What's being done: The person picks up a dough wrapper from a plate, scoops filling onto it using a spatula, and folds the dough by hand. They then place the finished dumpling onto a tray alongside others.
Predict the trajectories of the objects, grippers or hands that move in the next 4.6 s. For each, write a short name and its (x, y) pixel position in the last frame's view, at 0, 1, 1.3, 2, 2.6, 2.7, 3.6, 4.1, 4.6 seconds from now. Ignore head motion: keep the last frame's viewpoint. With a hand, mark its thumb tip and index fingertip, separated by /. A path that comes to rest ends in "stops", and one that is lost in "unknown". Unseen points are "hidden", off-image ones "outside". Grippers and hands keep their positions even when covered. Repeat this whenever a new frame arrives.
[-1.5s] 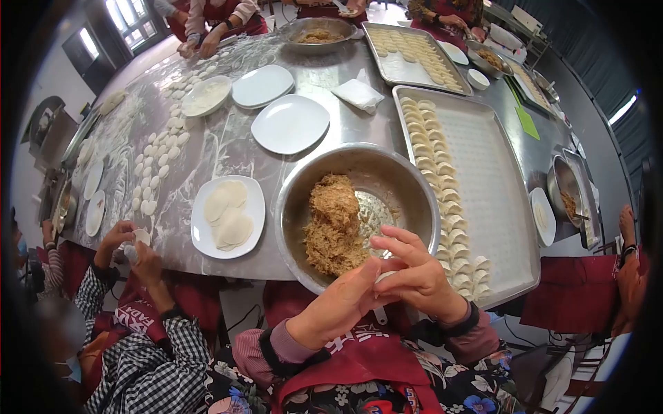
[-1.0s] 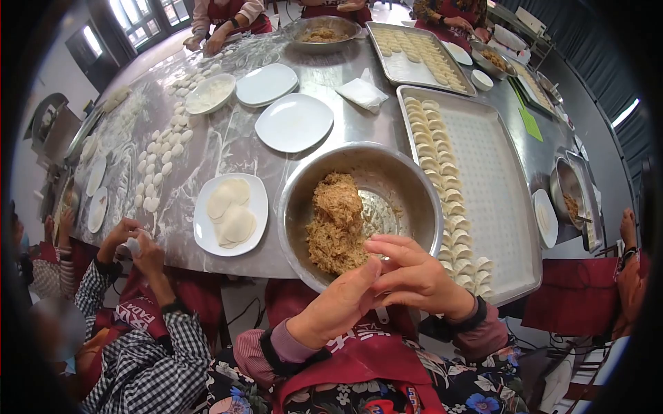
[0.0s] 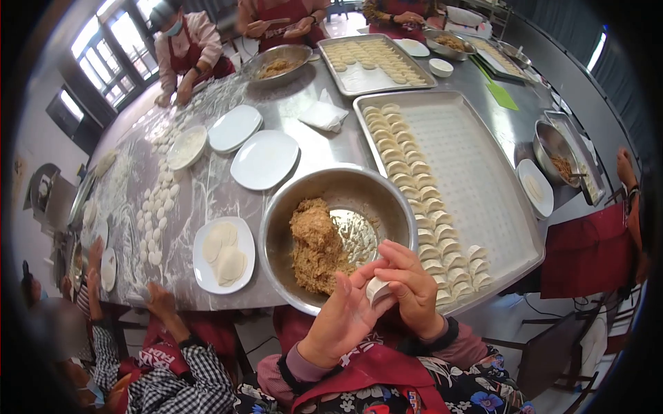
folded white dumpling: (377, 290) (485, 229) (468, 239) stops
flat metal spatula: (366, 314) (366, 314) (366, 314) (366, 314) (366, 314) (366, 314) (348, 299) (346, 301) (343, 307)
left hand: (331, 270)/(384, 260) (260, 269)/(294, 247) (255, 270)/(289, 249) (244, 272)/(269, 253) (224, 275)/(237, 261) (214, 275)/(224, 263) (216, 246)/(208, 239) (235, 271)/(220, 265) (223, 264)/(219, 260)
right hand: (387, 287)/(378, 270) (484, 232)/(484, 226) (474, 242)/(472, 235) (479, 237)/(477, 234) (475, 236)/(475, 235) (475, 236)/(476, 235) (356, 323)/(346, 309) (348, 317)/(348, 306) (351, 315)/(344, 306)

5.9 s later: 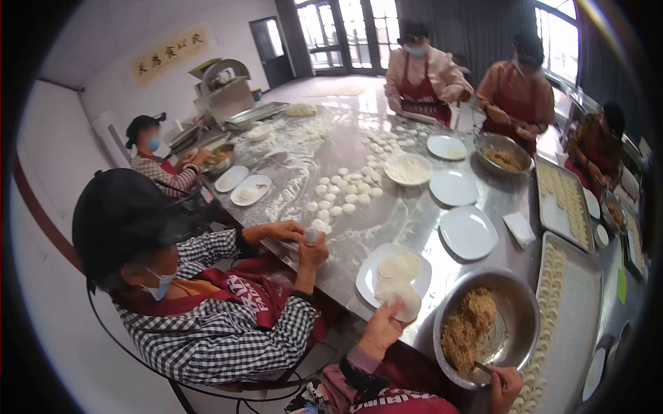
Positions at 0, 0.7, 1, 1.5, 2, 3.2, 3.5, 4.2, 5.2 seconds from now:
round dough wrapper: (402, 302) (393, 301) (401, 312) (420, 320) (425, 320) (473, 334) (472, 334) (480, 342) (439, 330)
flat metal spatula: (485, 368) (504, 354) (499, 344) (496, 353) (501, 358) (477, 358) (488, 358) (503, 352) (498, 359)
left hand: (396, 301)/(400, 288) (397, 307)/(394, 292) (402, 313)/(403, 298) (416, 318)/(421, 306) (417, 316)/(425, 306) (451, 315)/(477, 323) (449, 315)/(475, 322) (463, 322)/(484, 330) (418, 314)/(439, 316)
right hand: (496, 373)/(495, 369) (512, 365)/(514, 360) (505, 353)/(506, 350) (507, 355)/(503, 351) (517, 356)/(512, 353) (480, 391)/(483, 380) (514, 371)/(511, 364) (527, 354)/(521, 351) (506, 365)/(507, 361)

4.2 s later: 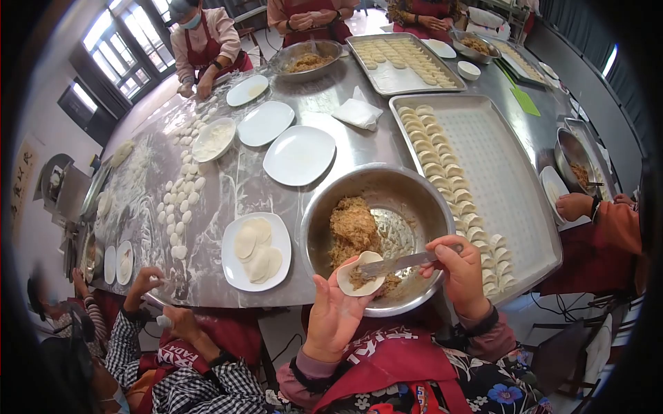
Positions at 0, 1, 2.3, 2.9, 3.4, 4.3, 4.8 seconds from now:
round dough wrapper: (360, 274) (312, 285) (348, 283) (342, 277) (305, 277) (383, 291) (400, 306)
flat metal spatula: (406, 262) (410, 269) (378, 286) (374, 286) (402, 298) (406, 314) (406, 314)
left hand: (312, 274)/(359, 256) (268, 290)/(301, 270) (299, 282)/(340, 262) (300, 277)/(336, 258) (267, 282)/(298, 261) (351, 275)/(383, 267) (379, 292)/(402, 282)
right hand: (439, 248)/(429, 248) (424, 272)/(421, 266) (416, 310)/(406, 304) (411, 316)/(400, 307) (421, 314)/(415, 306) (405, 298)/(403, 290) (409, 284)/(407, 279)

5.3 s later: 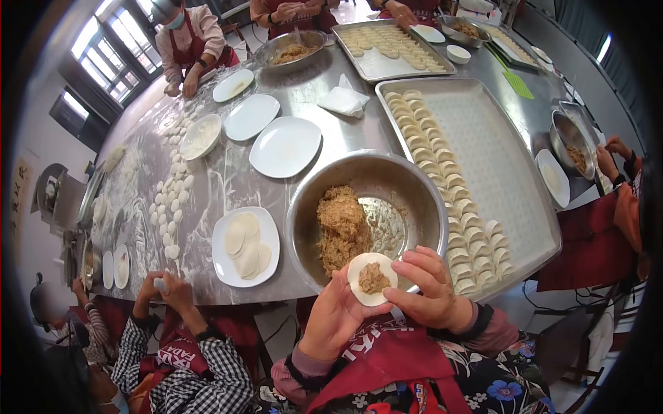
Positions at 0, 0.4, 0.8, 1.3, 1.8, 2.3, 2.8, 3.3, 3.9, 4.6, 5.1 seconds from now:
left hand: (334, 269)/(369, 258) (368, 290)/(371, 262) (379, 295)/(373, 266) (367, 292)/(362, 258) (370, 289)/(362, 255) (372, 289)/(361, 255) (376, 291)/(373, 265) (376, 290)/(377, 267) (381, 294)/(383, 272) (380, 290)/(385, 269) (375, 284)/(376, 258)
right hand: (399, 298)/(392, 294) (387, 292)/(392, 284) (381, 280)/(387, 272) (390, 279)/(384, 270) (393, 280)/(387, 268) (392, 277)/(395, 266) (392, 277)/(395, 269) (393, 280)/(396, 270) (393, 281)/(397, 272) (389, 286)/(397, 277) (389, 282)/(395, 272)

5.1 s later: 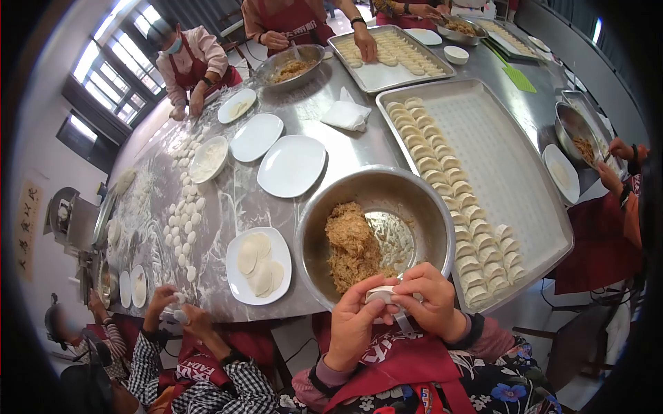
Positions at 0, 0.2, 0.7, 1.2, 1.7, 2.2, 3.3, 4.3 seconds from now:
right hand: (394, 298)/(399, 289) (393, 301)/(400, 293) (392, 303)/(397, 293) (389, 296)/(394, 289) (390, 295)/(392, 287) (392, 296)/(395, 287) (392, 301)/(394, 291) (389, 309)/(379, 300)

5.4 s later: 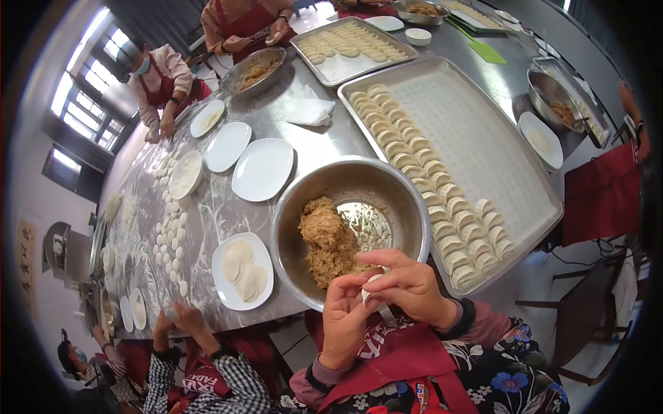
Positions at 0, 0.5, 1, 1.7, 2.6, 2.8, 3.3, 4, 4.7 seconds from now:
round dough wrapper: (372, 289) (373, 294) (388, 287) (371, 289) (361, 295) hidden hidden hidden (402, 279)
left hand: (377, 300)/(367, 279) (354, 299)/(365, 269) (351, 287)/(379, 259) (339, 290)/(372, 263) (331, 284)/(376, 263) (332, 284)/(376, 268) (345, 282)/(382, 275) (346, 283)/(386, 274) (365, 271)/(398, 246)
right hand: (375, 295)/(368, 286) (379, 287)/(372, 279) (393, 289)/(386, 264) (379, 288)/(371, 264) (367, 293)/(358, 286) (367, 298)/(359, 294) (371, 308)/(371, 302) (380, 300)/(370, 299) (410, 268)/(397, 259)

